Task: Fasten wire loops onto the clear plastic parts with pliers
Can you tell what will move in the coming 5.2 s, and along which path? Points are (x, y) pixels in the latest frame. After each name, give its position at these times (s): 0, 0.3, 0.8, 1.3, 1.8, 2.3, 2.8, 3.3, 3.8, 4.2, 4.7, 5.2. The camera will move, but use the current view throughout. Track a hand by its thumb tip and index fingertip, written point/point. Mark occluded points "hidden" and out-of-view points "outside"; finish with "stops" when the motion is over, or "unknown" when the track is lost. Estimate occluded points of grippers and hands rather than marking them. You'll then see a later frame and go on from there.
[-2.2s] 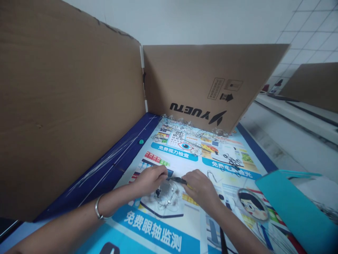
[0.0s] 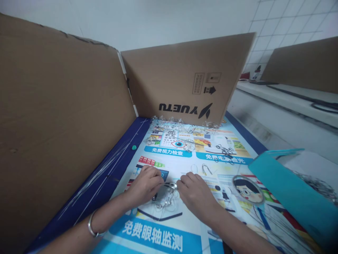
yellow-handled pliers: (177, 186) (177, 186) (177, 184) (177, 185) (178, 186) (179, 187) (178, 187) (177, 185) (176, 187) (179, 188) (166, 188) (168, 188)
clear plastic part with wire loop: (163, 186) (163, 185) (163, 183) (163, 184) (163, 184) (163, 185) (163, 185) (163, 185) (161, 186) (159, 184) (156, 185) (152, 185)
left hand: (161, 182)/(163, 186) (160, 182)/(163, 186) (159, 181)/(163, 186) (160, 181)/(162, 186) (159, 181)/(162, 186) (159, 181)/(161, 186) (159, 182)/(162, 186) (160, 185)/(163, 189) (157, 181)/(160, 187) (157, 179)/(158, 182) (150, 179)/(153, 180) (152, 179)/(153, 183)
right hand: (182, 187)/(181, 190) (181, 187)/(181, 190) (180, 184)/(180, 188) (179, 186)/(178, 187) (181, 187)/(178, 187) (180, 188)/(177, 187) (180, 188)/(176, 187) (179, 186)/(178, 187) (177, 189)/(174, 190) (182, 190)/(180, 190) (170, 191)/(169, 193) (172, 190)/(169, 191)

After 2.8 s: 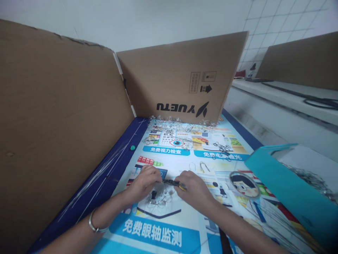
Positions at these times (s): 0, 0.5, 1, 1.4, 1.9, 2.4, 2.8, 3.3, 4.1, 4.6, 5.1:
yellow-handled pliers: (176, 184) (175, 183) (175, 185) (177, 185) (165, 186) (166, 185) (166, 185) (163, 190) (171, 187) stops
clear plastic part with wire loop: (162, 183) (162, 183) (159, 184) (158, 183) (154, 184) stops
left hand: (158, 180)/(161, 184) (159, 183)/(162, 187) (156, 180)/(159, 185) (155, 178)/(157, 181) (148, 178)/(151, 179) (151, 178)/(151, 181) (149, 177)/(151, 179) (150, 177)/(151, 179) (152, 176)/(153, 181) (154, 179)/(155, 184) (153, 178)/(154, 184)
right hand: (178, 186)/(175, 185) (177, 184)/(176, 185) (175, 187)/(172, 187) (181, 187)/(179, 187) (168, 188)/(167, 191) (170, 188)/(168, 188) (169, 187)/(167, 187) (166, 190)/(168, 192) (174, 188)/(172, 186) stops

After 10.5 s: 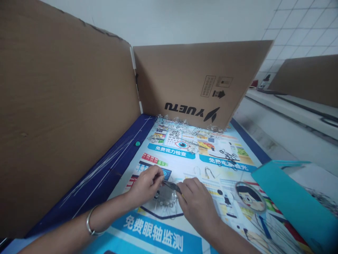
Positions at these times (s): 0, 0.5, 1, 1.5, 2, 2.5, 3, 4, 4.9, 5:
yellow-handled pliers: (176, 188) (177, 188) (178, 188) (183, 189) (191, 191) (191, 191) (189, 190) (190, 192) (189, 195) (190, 195)
clear plastic part with wire loop: (161, 183) (161, 183) (162, 184) (163, 183) (165, 184) (167, 185) (168, 185) (169, 187) (170, 192) (170, 192)
left hand: (160, 177)/(161, 181) (160, 177)/(161, 181) (161, 178)/(161, 184) (160, 178)/(161, 183) (162, 175)/(161, 179) (163, 177)/(161, 181) (164, 178)/(163, 183) (162, 182)/(164, 186) (168, 190)/(172, 192) (167, 188)/(169, 192)
right hand: (179, 192)/(177, 188) (179, 191)/(177, 189) (180, 191)/(178, 191) (184, 191)/(184, 192) (192, 195)/(191, 193) (192, 193)/(191, 192) (191, 193)/(189, 192) (192, 193)/(191, 196) (190, 196)/(187, 196) (190, 196)/(188, 197)

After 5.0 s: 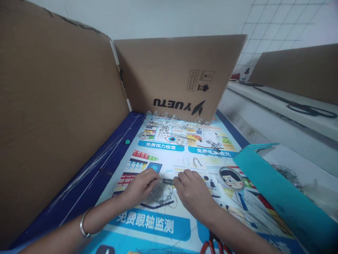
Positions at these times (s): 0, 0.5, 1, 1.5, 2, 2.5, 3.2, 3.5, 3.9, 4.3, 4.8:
yellow-handled pliers: (173, 182) (179, 179) stops
clear plastic part with wire loop: (160, 183) (158, 180) (160, 180) (163, 183) (163, 184) (162, 187) (164, 187) (166, 189) (164, 188) stops
left hand: (157, 180)/(159, 184) (154, 174)/(154, 180) (154, 173)/(154, 178) (157, 179)/(158, 184) (158, 183)/(158, 188) (158, 182)/(158, 187) (159, 183)/(161, 187) (162, 187)/(166, 189) (159, 187)/(162, 189) (162, 188)/(162, 191) (160, 188)/(159, 191)
right hand: (179, 184)/(177, 186) (180, 180)/(179, 178) (177, 177)/(169, 178) (169, 182)/(169, 182) (168, 186)/(169, 184) (167, 190)/(168, 187) (169, 191)/(167, 188) (171, 191)/(169, 189) (173, 191)/(167, 189) stops

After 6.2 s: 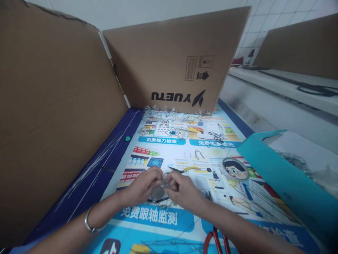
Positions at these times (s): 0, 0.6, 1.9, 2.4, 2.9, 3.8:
yellow-handled pliers: (182, 171) (182, 171) (174, 177) (174, 178) stops
clear plastic part with wire loop: (162, 186) (158, 173) (155, 176) stops
left hand: (160, 181)/(158, 186) (152, 172)/(153, 175) (152, 173)/(155, 176) stops
right hand: (168, 190)/(167, 185) (186, 167)/(183, 165) (177, 182)/(175, 174) (177, 183)/(175, 175) stops

